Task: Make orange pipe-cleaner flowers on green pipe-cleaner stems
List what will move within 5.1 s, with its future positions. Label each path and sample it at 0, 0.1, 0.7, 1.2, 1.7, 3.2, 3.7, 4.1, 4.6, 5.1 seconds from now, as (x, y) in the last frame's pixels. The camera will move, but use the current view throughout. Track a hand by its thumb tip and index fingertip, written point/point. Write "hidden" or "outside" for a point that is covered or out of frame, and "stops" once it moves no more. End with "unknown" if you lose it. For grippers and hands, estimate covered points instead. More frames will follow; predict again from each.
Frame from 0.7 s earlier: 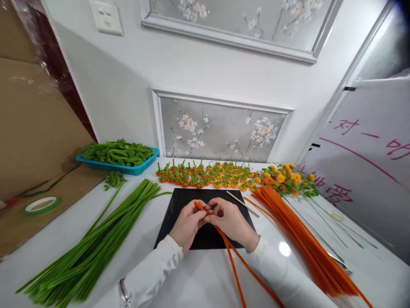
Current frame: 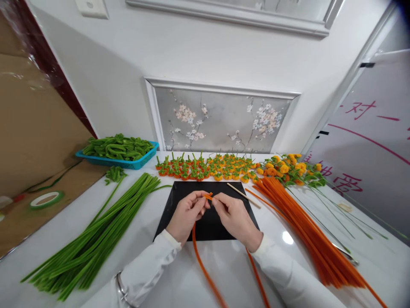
long orange pipe cleaner: (209, 198) (209, 198) (209, 199) (208, 201) (204, 208) (208, 207) (209, 207) (213, 206) (209, 209) (212, 209)
left hand: (209, 197)/(210, 196) (210, 199)/(211, 200) (210, 199)/(210, 208) (210, 200)/(208, 209) (207, 204)/(207, 210) (213, 210)/(212, 216) (213, 209)/(212, 216) (206, 206)/(213, 206) (210, 206)/(209, 219) (207, 208)/(212, 212)
right hand: (214, 201)/(212, 211) (213, 203)/(212, 212) (213, 202)/(207, 202) (213, 204)/(207, 201) (219, 205)/(203, 207) (218, 205)/(210, 207) (218, 206)/(211, 207) (217, 207)/(216, 217) (220, 204)/(210, 206) (218, 209)/(218, 218)

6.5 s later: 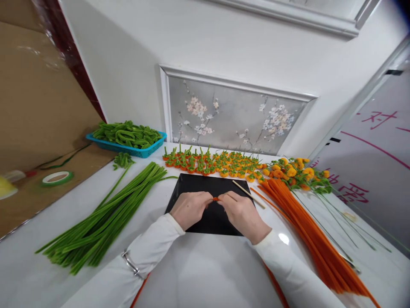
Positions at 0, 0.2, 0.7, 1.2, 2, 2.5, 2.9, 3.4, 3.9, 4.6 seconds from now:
long orange pipe cleaner: (215, 199) (215, 200) (219, 201) (223, 198) (247, 190) (261, 195) (230, 199) (257, 199) (239, 193) (225, 200)
thin wooden stick: (249, 194) (249, 194) (249, 194) (249, 194) (249, 194) (246, 194) (217, 203) (227, 195) (209, 191) (231, 212)
left hand: (207, 200)/(212, 206) (210, 200)/(213, 204) (214, 200)/(211, 206) (209, 203)/(214, 194) (211, 196)/(216, 190) (210, 196)/(215, 197) (215, 204)/(219, 199) (214, 195)/(216, 206) (203, 196)/(204, 199) (219, 211)/(218, 223)
right hand: (221, 202)/(216, 201) (221, 201)/(219, 207) (224, 204)/(227, 210) (232, 199)/(235, 206) (239, 197)/(226, 192) (247, 191)/(248, 194) (223, 203)/(227, 210) (245, 184)/(237, 185) (241, 190)/(230, 191) (229, 198)/(224, 202)

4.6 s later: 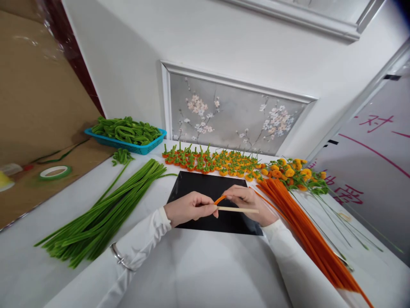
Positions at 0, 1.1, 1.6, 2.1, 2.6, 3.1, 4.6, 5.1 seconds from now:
long orange pipe cleaner: (224, 198) (221, 208) (219, 205) (219, 203) (218, 200) (217, 206) (219, 210) (222, 202)
thin wooden stick: (231, 209) (210, 190) (217, 194) (224, 210) (220, 192) (216, 195) (206, 194) (210, 212)
left hand: (218, 208)/(217, 219) (211, 195)/(207, 206) (210, 202)/(211, 213) (215, 207)/(214, 215) (214, 197)/(216, 202) (209, 200)/(215, 203) (209, 198)/(215, 202) (215, 207)/(218, 211)
right hand: (229, 196)/(223, 200) (223, 212)/(229, 223) (225, 206)/(224, 213) (222, 193)/(224, 198) (221, 206)/(227, 218) (224, 209)/(224, 218) (224, 219)/(234, 230) (223, 190)/(227, 195)

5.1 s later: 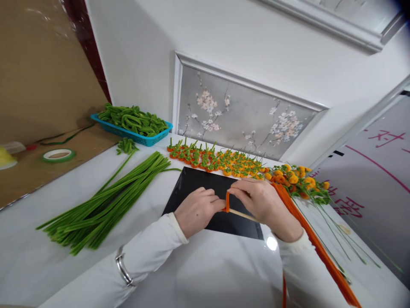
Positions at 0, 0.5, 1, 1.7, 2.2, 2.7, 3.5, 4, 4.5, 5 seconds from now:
long orange pipe cleaner: (227, 201) (230, 202) (226, 202) (243, 232) (249, 232) (234, 229) (226, 203) (223, 200) (223, 200) (232, 204)
thin wooden stick: (236, 212) (244, 211) (230, 184) (232, 187) (230, 188) (226, 186) (232, 209) (232, 194) (228, 200) (244, 211)
left hand: (220, 205)/(222, 210) (222, 203)/(227, 205) (214, 191)/(222, 189) (223, 197)/(224, 203) (222, 197)/(225, 195) (215, 190)/(216, 192) (220, 206)/(223, 209) (218, 196)/(223, 194) (219, 199)/(224, 198) (225, 205)/(231, 206)
right hand: (231, 189)/(233, 195) (233, 192)/(242, 205) (230, 213)/(246, 225) (240, 181)/(232, 182) (238, 181)/(231, 188) (215, 209)/(214, 211) (228, 193)/(232, 202) (226, 209)/(231, 222) (231, 200)/(228, 203) (235, 199)/(235, 207)

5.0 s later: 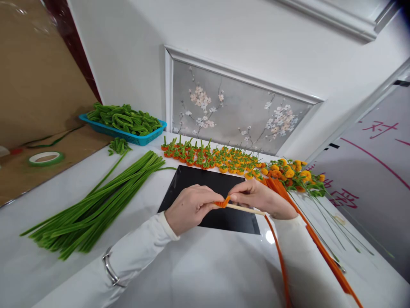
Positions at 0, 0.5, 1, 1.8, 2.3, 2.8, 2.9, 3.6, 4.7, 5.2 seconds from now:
long orange pipe cleaner: (225, 202) (220, 200) (217, 195) (215, 198) (214, 203) (218, 208) (218, 208) (211, 194) (218, 203) (219, 204)
thin wooden stick: (238, 208) (232, 199) (221, 194) (220, 197) (222, 202) (228, 215) (230, 213) (221, 187) (227, 209) (223, 194)
left hand: (219, 203)/(225, 204) (217, 198)/(227, 195) (214, 194)/(221, 194) (211, 198)/(216, 198) (218, 212)/(219, 207) (219, 217)/(218, 209) (220, 216)/(219, 208) (213, 196)/(217, 195) (216, 208)/(217, 202) (211, 197)/(216, 197)
right hand: (228, 196)/(229, 205) (220, 206)/(223, 215) (225, 198)/(225, 204) (223, 191)/(221, 195) (221, 197)/(220, 201) (225, 198)/(225, 204) (224, 198)/(227, 204) (228, 205)/(219, 214) (223, 190)/(222, 197) (223, 211)/(220, 217)

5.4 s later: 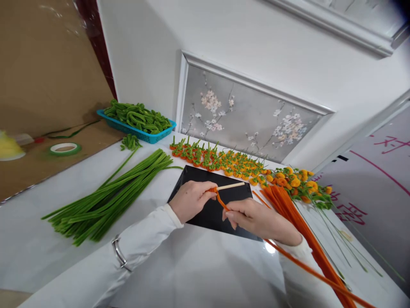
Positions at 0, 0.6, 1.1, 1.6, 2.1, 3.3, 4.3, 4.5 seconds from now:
thin wooden stick: (224, 187) (232, 211) (224, 210) (239, 216) (227, 184) (236, 204) (231, 204) (235, 211)
left hand: (214, 192)/(220, 195) (220, 208)/(221, 208) (218, 209)/(215, 224) (224, 211)/(226, 215) (219, 193)/(225, 195) (222, 207)/(230, 199) (215, 206)/(219, 216) (220, 211)/(221, 221)
right hand: (229, 212)/(228, 225) (231, 193)/(230, 199) (217, 199)/(214, 207) (227, 197)/(234, 208) (230, 210)/(226, 216) (236, 202)/(239, 212) (235, 196)/(229, 201) (233, 194)/(233, 203)

